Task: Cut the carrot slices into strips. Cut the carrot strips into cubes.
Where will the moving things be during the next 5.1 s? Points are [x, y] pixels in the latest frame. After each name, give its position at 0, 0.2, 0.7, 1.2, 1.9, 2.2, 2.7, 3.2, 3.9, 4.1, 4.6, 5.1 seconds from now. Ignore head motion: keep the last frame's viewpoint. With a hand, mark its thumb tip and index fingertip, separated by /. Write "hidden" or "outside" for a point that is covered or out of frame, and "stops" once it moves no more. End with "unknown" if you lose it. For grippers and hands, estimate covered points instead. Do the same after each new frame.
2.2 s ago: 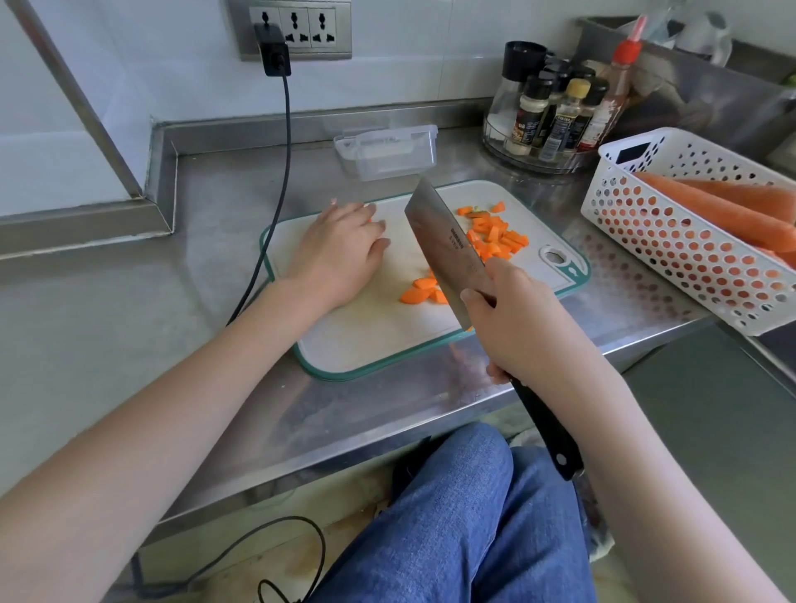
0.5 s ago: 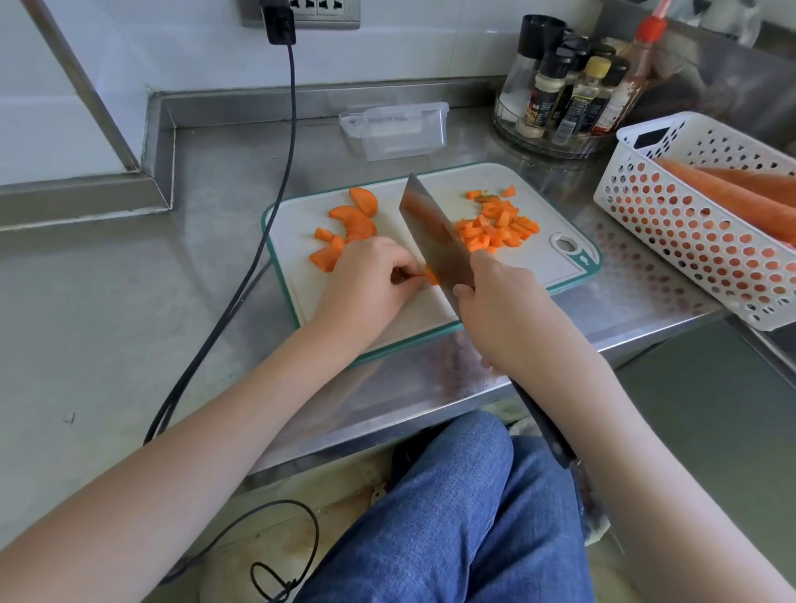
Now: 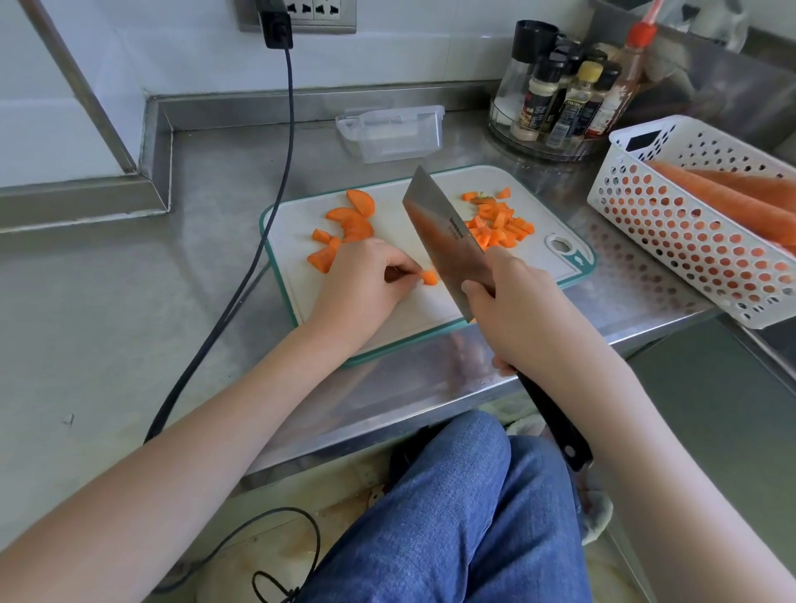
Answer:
cleaver with black handle: [455, 249] [445, 255] [444, 248] [454, 259] [557, 205] [549, 213] [543, 214] [495, 240] [488, 239] [487, 240] [496, 233] [486, 244]
small bunch of carrot strips: [424, 276] [419, 277] [421, 278] [414, 262] hidden hidden hidden hidden hidden hidden hidden hidden
bunch of carrot slices: [352, 225] [352, 225] [352, 225] [352, 225] [352, 225] [352, 225] [352, 225] [352, 225] [354, 239] [357, 238] [422, 266] [431, 275]
left hand: [418, 272]/[422, 271] [412, 275]/[420, 273] [415, 279]/[422, 279] [380, 247]/[401, 239] [499, 304]/[511, 265] [453, 254]/[460, 230] [453, 237]/[458, 238] [350, 192]/[362, 203] [380, 271]/[380, 214] [375, 265]/[393, 215] [435, 297]/[438, 248] [429, 293]/[431, 257]
right hand: [468, 276]/[481, 286] [458, 285]/[472, 292] [457, 277]/[467, 280] [471, 287]/[488, 298] [569, 230]/[558, 237] [558, 248]/[554, 251] [553, 249]/[547, 254] [514, 265]/[516, 276] [501, 268]/[502, 276] [501, 271]/[494, 275] [510, 261]/[507, 266] [504, 275]/[519, 288]

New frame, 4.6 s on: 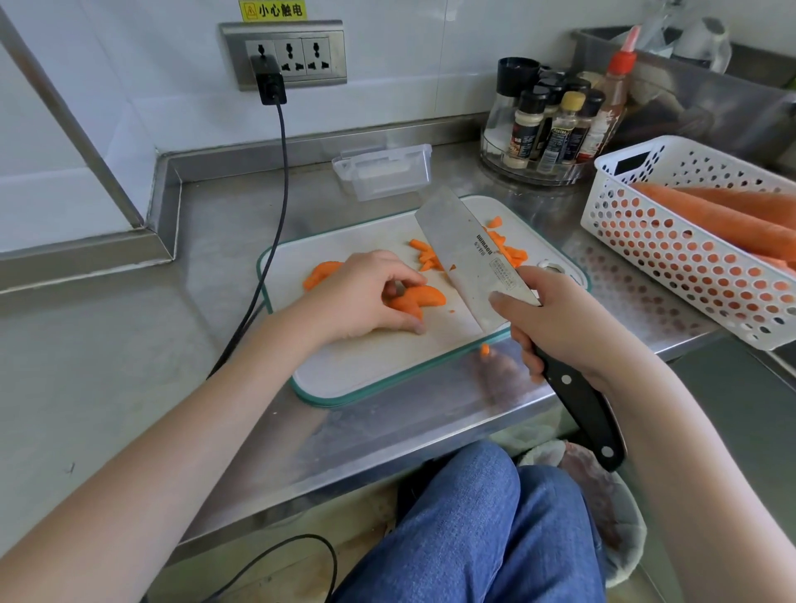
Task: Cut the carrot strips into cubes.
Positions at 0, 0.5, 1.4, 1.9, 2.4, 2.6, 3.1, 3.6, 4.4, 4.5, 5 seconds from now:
cleaver with black handle: [480, 266] [470, 278] [443, 274] [452, 260] [439, 267] [431, 270] [441, 255] [433, 267] [417, 272] [422, 263] [440, 255]
bunch of carrot slices: [413, 300] [421, 309] [417, 306] [423, 313] [426, 310] [423, 314] [424, 313] [424, 310] [424, 311] [424, 310] [430, 299]
left hand: [425, 330]/[428, 281] [418, 327]/[419, 292] [423, 319]/[418, 298] [431, 324]/[430, 308] [428, 323]/[421, 320] [429, 322]/[417, 327] [433, 322]/[422, 319] [433, 322]/[410, 337] [428, 324]/[410, 335] [430, 321]/[410, 334] [434, 304]/[432, 303]
right hand: [495, 293]/[494, 297] [490, 307]/[504, 320] [463, 297]/[469, 307] [473, 284]/[487, 297] [453, 292]/[464, 300] [452, 302]/[456, 303] [462, 276]/[468, 282] [454, 291]/[462, 303] [438, 296]/[445, 297] [443, 282]/[448, 289] [465, 273]/[479, 288]

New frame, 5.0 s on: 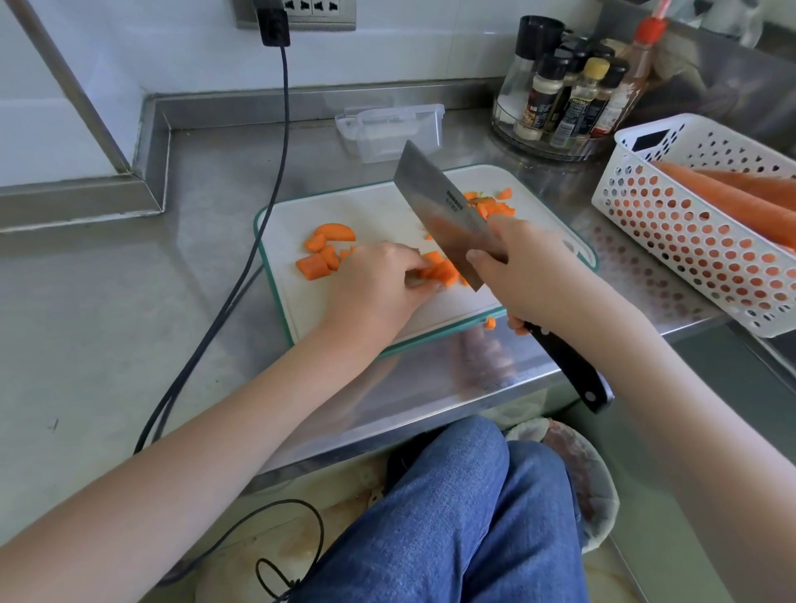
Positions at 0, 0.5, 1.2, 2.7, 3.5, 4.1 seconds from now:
cleaver with black handle: [453, 221] [446, 226] [460, 209] [446, 241] [494, 225] [502, 232]
left hand: [443, 273]/[439, 273] [444, 272]/[430, 284] [429, 274]/[425, 264] [435, 265]/[432, 281] [493, 263]/[478, 228] [457, 155]/[467, 181]
right hand: [477, 242]/[492, 259] [467, 253]/[478, 262] [483, 241]/[497, 254] [472, 266]/[464, 261] [524, 238]/[533, 207] [550, 241]/[553, 212]

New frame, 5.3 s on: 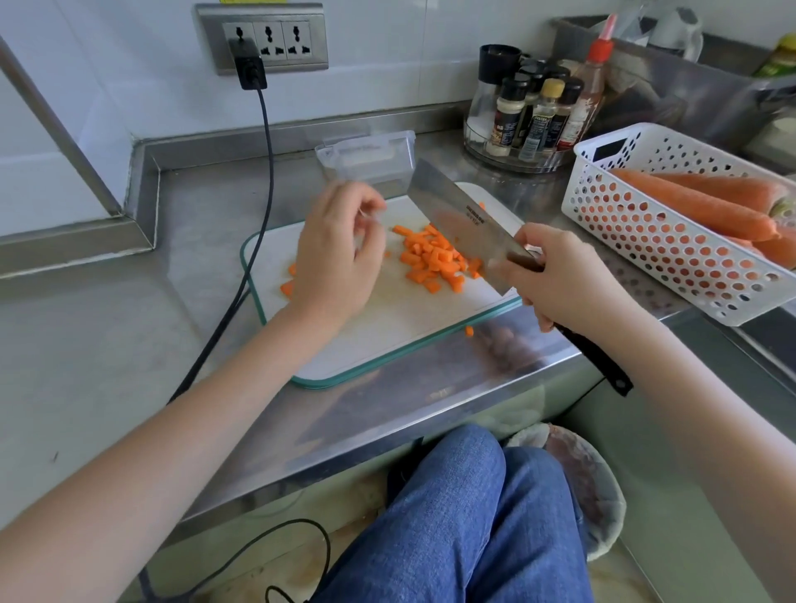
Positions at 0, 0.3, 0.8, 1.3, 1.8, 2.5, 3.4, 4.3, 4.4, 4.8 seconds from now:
cleaver with black handle: [473, 231] [467, 221] [473, 202] [417, 258] [411, 235] [417, 234] [409, 254] [419, 248] stops
stack of half-round carrot slices: [315, 257] [315, 257] [315, 257] [345, 276] [346, 269] [370, 283] [372, 284] [379, 287] stops
few carrot chunks: [290, 285] [290, 285] [290, 285] hidden hidden hidden hidden [315, 287] [317, 285] [331, 258]
pile of diced carrot: [437, 256] [437, 256] [445, 252] [461, 228] stops
left hand: [371, 211]/[382, 209] [477, 334]/[485, 326] [432, 272]/[427, 249] [363, 269]/[345, 253] [361, 290]/[353, 252] [391, 289]/[383, 268] [393, 289]/[361, 250] [327, 294]/[332, 267] [332, 290]/[334, 269] [345, 263]/[341, 254]
right hand: [494, 260]/[509, 263] [486, 242]/[497, 259] [486, 220]/[481, 231] [435, 259]/[436, 268] [431, 242]/[426, 254] [437, 243]/[432, 253] [426, 261]/[424, 272] [437, 257]/[435, 267] stops

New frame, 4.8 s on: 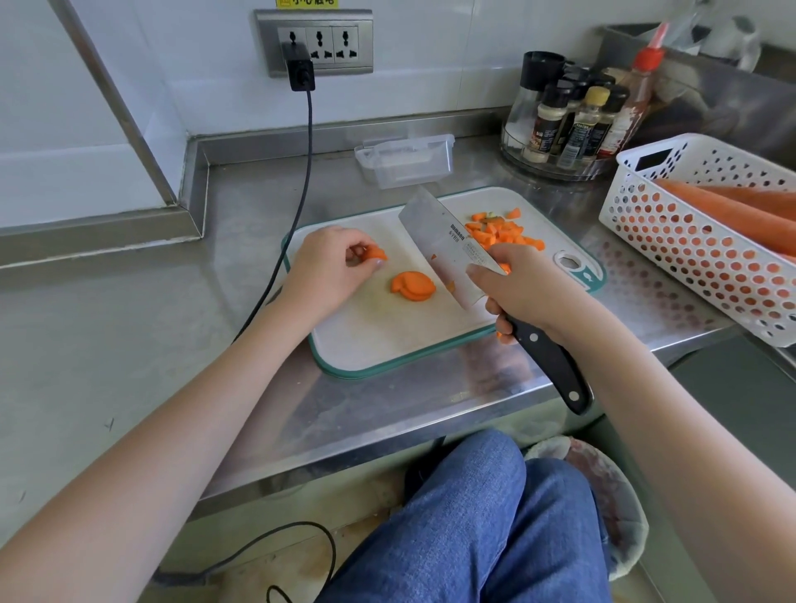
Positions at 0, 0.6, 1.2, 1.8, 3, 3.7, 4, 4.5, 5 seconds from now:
cleaver with black handle: [453, 251] [455, 248] [455, 252] [447, 250] [407, 242] [425, 233] [416, 240] [418, 243] [409, 240]
few carrot chunks: [368, 255] [343, 272] [351, 280] [343, 264] stops
left hand: [380, 260]/[376, 251] [333, 266]/[351, 249] [348, 303]/[376, 280] [402, 290]/[398, 258] [424, 289]/[411, 284] [415, 289]/[411, 278] [411, 287]/[409, 283] [419, 291]/[405, 288] [397, 278]/[387, 275]
right hand: [471, 263]/[465, 268] [472, 258]/[468, 268] [475, 261]/[466, 265] [470, 261]/[470, 277] [442, 268]/[440, 264] [447, 247]/[453, 265] [435, 258]/[445, 273] [438, 261]/[450, 274] [435, 259]/[440, 278]

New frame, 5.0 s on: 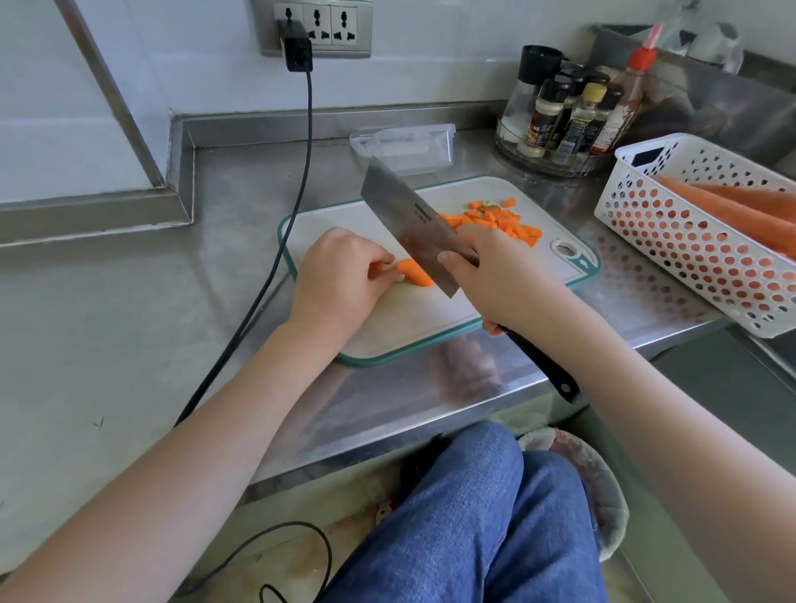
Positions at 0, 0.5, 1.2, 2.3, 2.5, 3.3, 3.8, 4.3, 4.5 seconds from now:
cleaver with black handle: [420, 229] [418, 244] [432, 231] [440, 223] [424, 219] [437, 227] [412, 236] [409, 245] [435, 240]
left hand: [404, 268]/[392, 265] [413, 282]/[398, 281] [427, 280]/[433, 268] [395, 272]/[392, 258] [397, 276]/[397, 262] [409, 277]/[404, 279] [395, 274]/[404, 275] [393, 275]/[400, 276] [394, 274]/[394, 279]
right hand: [446, 248]/[452, 268] [439, 262]/[452, 272] [453, 249]/[467, 267] [463, 242]/[475, 263] [450, 237]/[457, 256] [456, 245]/[470, 263] [436, 253]/[442, 272] [430, 262]/[444, 278] [456, 255]/[475, 272]

